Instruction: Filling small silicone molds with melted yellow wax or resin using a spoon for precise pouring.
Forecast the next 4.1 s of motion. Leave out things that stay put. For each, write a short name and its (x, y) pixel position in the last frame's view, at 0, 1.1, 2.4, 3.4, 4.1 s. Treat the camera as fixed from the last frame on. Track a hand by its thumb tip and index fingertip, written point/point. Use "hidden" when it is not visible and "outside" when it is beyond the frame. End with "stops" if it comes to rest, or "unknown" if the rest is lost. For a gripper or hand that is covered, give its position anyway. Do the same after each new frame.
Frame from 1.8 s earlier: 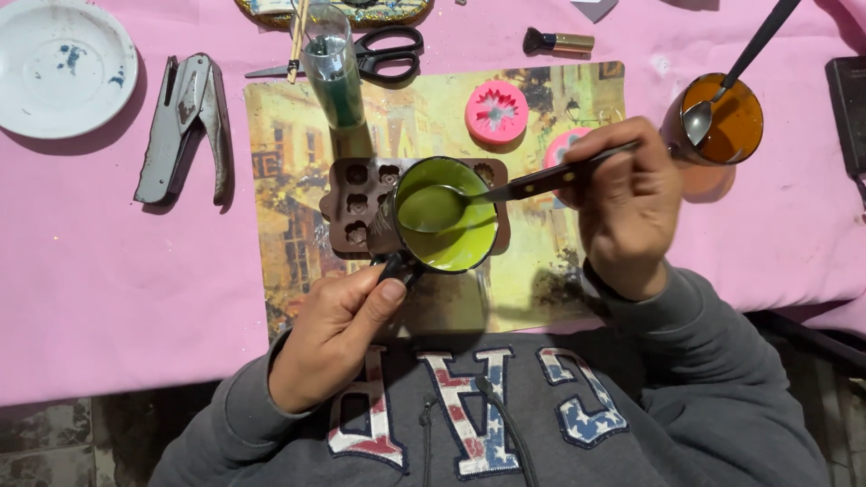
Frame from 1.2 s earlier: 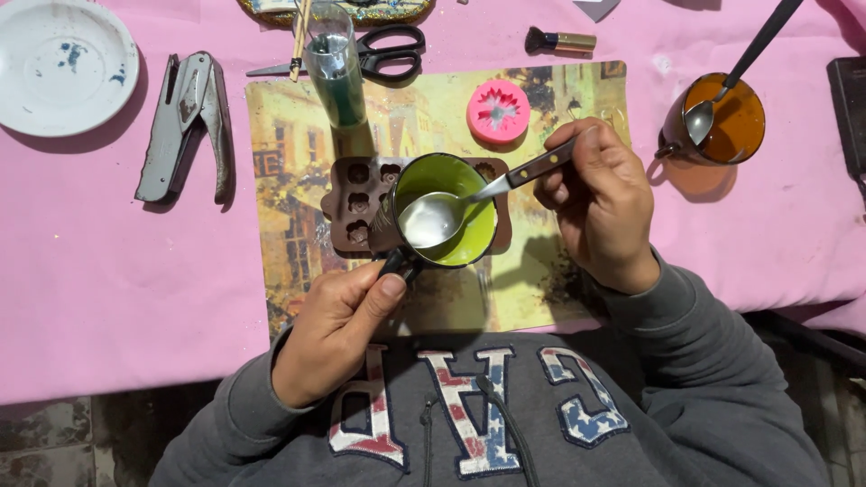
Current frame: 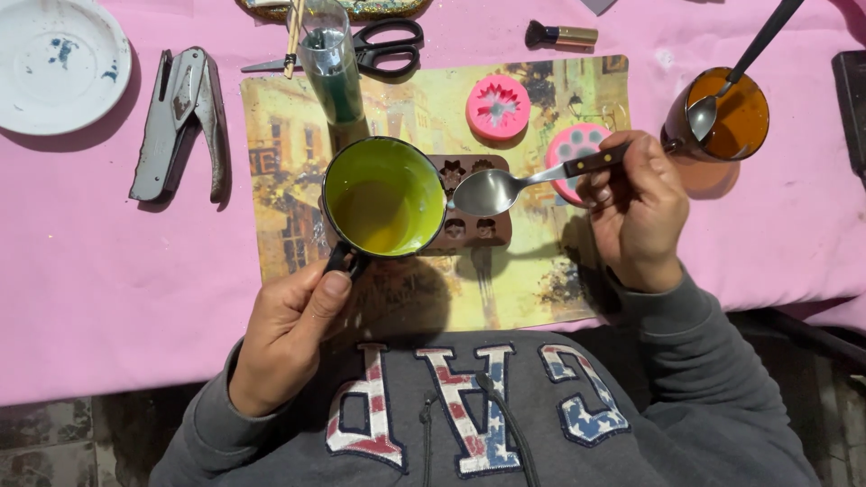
black mug with green interior: (383, 199) (391, 197) (430, 206) (377, 198) (374, 197)
metal spoon with riveted wooden handle: (544, 174) (555, 174) (494, 182) (552, 167) (535, 171)
left hand: (339, 283)/(340, 320) (343, 284)/(350, 318) (383, 270)/(385, 321) (328, 284)/(327, 320) (327, 283)/(328, 321)
right hand: (644, 139)/(613, 143) (653, 153)/(627, 151) (591, 117)/(554, 132) (656, 125)/(621, 131) (618, 141)/(597, 147)

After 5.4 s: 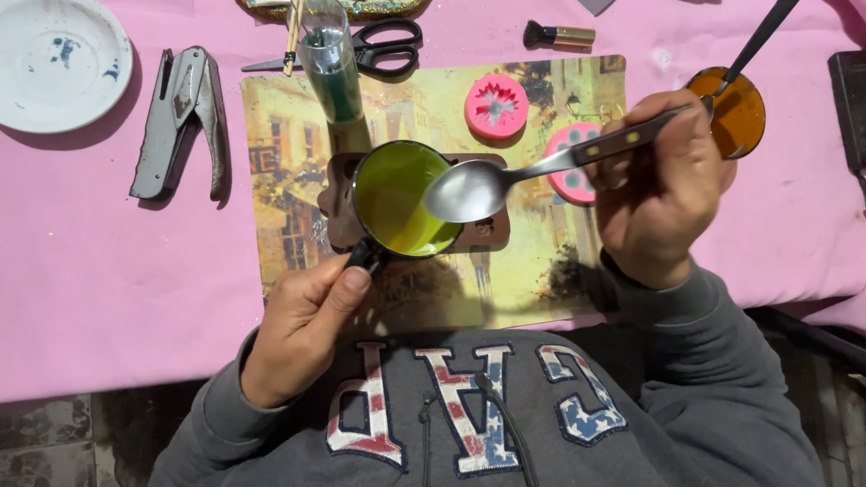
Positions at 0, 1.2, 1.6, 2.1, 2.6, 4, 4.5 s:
black mug with green interior: (405, 200) (434, 204) (421, 208) (379, 198) (383, 199) (431, 207) (425, 210)
metal spoon with riveted wooden handle: (558, 161) (506, 172) (544, 154) (557, 157) (537, 168) (494, 177) (476, 193)
left hand: (360, 277)/(357, 314) (383, 268)/(391, 316) (368, 276)/(382, 320) (328, 282)/(326, 323) (332, 284)/(331, 324) (383, 278)/(371, 317) (376, 274)/(370, 327)
right hand: (691, 113)/(644, 115) (613, 112)/(570, 124) (659, 97)/(612, 107) (660, 116)/(624, 123) (621, 138)/(597, 145) (581, 138)/(556, 136) (561, 129)/(523, 146)

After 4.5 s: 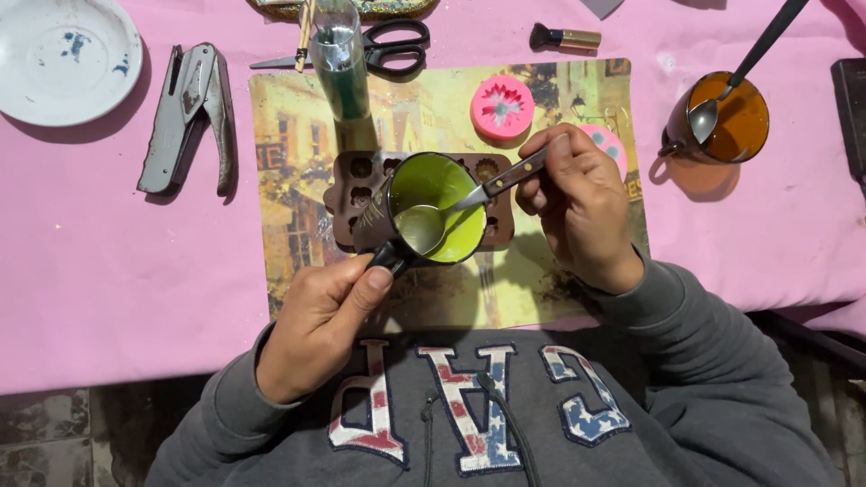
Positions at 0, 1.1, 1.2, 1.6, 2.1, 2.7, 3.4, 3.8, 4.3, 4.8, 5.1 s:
black mug with green interior: (430, 208) (353, 204) (350, 201) (354, 199) (357, 197) (375, 204) (416, 211) (414, 209) (389, 204) (362, 190) (363, 190)
metal spoon with riveted wooden handle: (480, 193) (518, 171) (517, 176) (504, 186) (506, 193) (564, 163) (463, 200) (477, 185) (517, 168) (513, 181) (499, 189)
left hand: (381, 271)/(375, 323) (299, 280)/(297, 325) (298, 279)/(297, 324) (300, 278)/(298, 324) (302, 275)/(299, 322) (320, 277)/(317, 323) (366, 271)/(358, 326) (358, 267)/(355, 321) (336, 264)/(335, 319) (301, 261)/(312, 314) (304, 259)/(312, 316)
right hand: (566, 131)/(528, 148) (602, 128)/(578, 136) (598, 137)/(578, 145) (577, 149)/(559, 158) (575, 169)/(556, 166) (672, 126)/(630, 127) (536, 162)/(503, 167) (570, 128)/(532, 141) (621, 114)/(581, 127) (599, 136)/(568, 149) (575, 149)/(547, 159)

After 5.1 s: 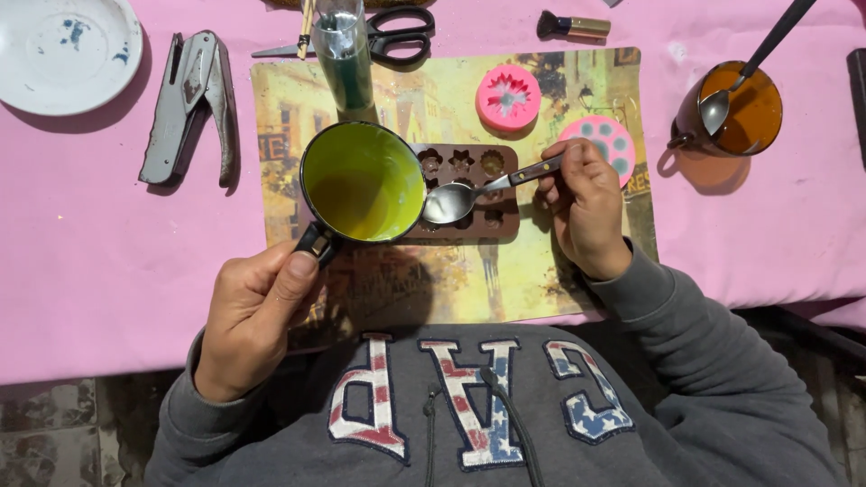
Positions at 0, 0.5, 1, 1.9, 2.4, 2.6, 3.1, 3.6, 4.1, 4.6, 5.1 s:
black mug with green interior: (363, 183) (364, 182) (372, 183) (373, 182) (375, 183) (378, 183) (405, 193) (409, 193) (409, 197) (404, 197) (380, 193)
metal spoon with riveted wooden handle: (502, 181) (505, 179) (507, 181) (518, 181) (529, 181) (556, 163) (492, 177) (472, 173) (496, 163) (531, 153) (542, 166)
left hand: (302, 253)/(311, 311) (303, 251)/(310, 311) (310, 254)/(316, 309) (312, 252)/(325, 304) (313, 253)/(324, 307) (316, 250)/(326, 307) (349, 261)/(343, 306) (353, 255)/(348, 314) (354, 255)/(346, 312) (345, 263)/(336, 308) (318, 260)/(321, 319)
right hand: (581, 141)/(551, 151) (587, 140)/(557, 150) (588, 148)/(558, 154) (605, 158)/(569, 158) (624, 151)/(589, 154) (662, 118)/(621, 129) (592, 144)/(562, 138) (571, 112)/(529, 127) (607, 105)/(562, 118) (642, 101)/(605, 112) (639, 121)/(600, 131)

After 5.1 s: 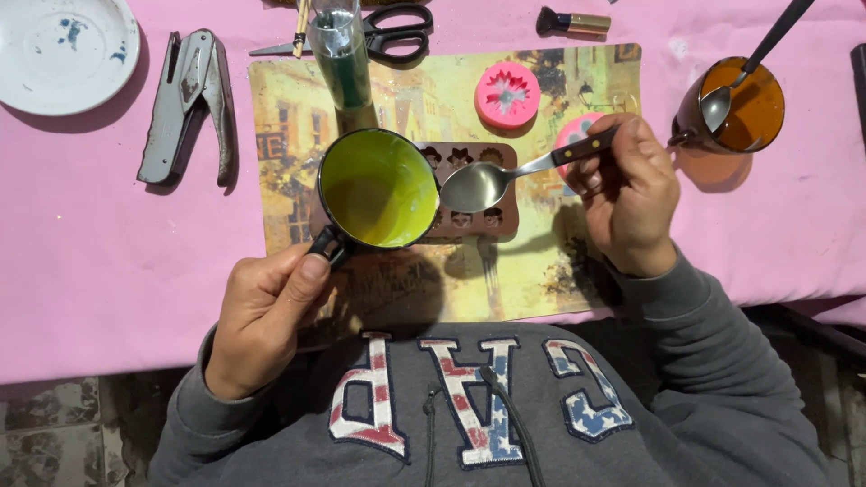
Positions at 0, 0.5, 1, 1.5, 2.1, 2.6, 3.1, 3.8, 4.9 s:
black mug with green interior: (377, 189) (383, 190) (383, 187) (382, 184) (397, 180) (402, 190) (424, 178) (483, 103) (475, 133)
metal spoon with riveted wooden handle: (541, 162) (511, 177) (515, 172) (528, 162) (576, 140) (618, 82) (606, 76) (704, 53) (535, 117)
left hand: (316, 256)/(319, 316) (322, 258)/(326, 315) (319, 255)/(326, 312) (316, 253)/(325, 309) (334, 254)/(329, 300) (337, 266)/(334, 314) (351, 252)/(348, 298) (411, 161)/(394, 210) (412, 177)/(391, 240)
right hand: (639, 116)/(600, 127) (595, 136)/(563, 146) (599, 131)/(566, 143) (611, 124)/(579, 134) (676, 105)/(643, 108) (722, 61)/(691, 65) (691, 63)/(667, 64) (861, 30)/(798, 34) (651, 59)/(602, 75)

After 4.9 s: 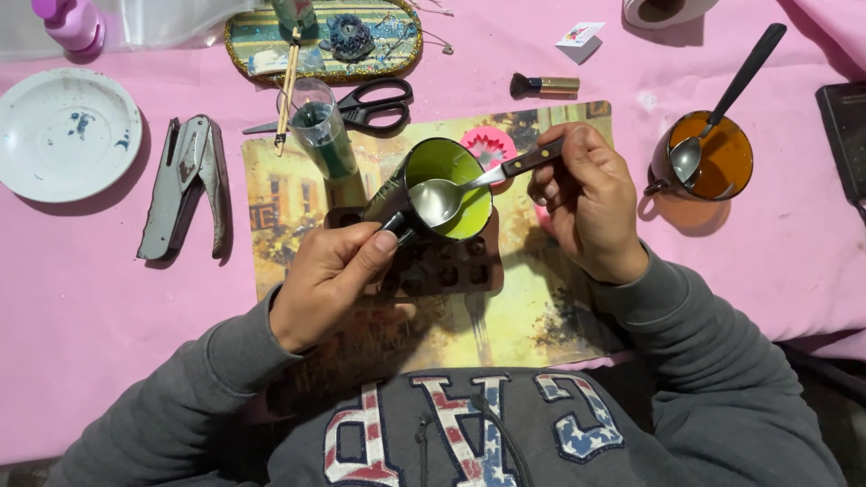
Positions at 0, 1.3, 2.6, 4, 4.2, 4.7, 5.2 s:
metal spoon with riveted wooden handle: (497, 173) (547, 148) (574, 137) (486, 187) (482, 187) (504, 171) (523, 161)
left hand: (388, 231)/(374, 286) (377, 224)/(366, 284) (373, 222)/(368, 278) (386, 233)/(368, 288) stops
right hand: (584, 122)/(548, 136) (653, 104)/(611, 115) (658, 110)/(628, 118) (544, 147)/(517, 155) (560, 134)/(528, 148) (596, 120)/(562, 134) (618, 114)/(582, 125)

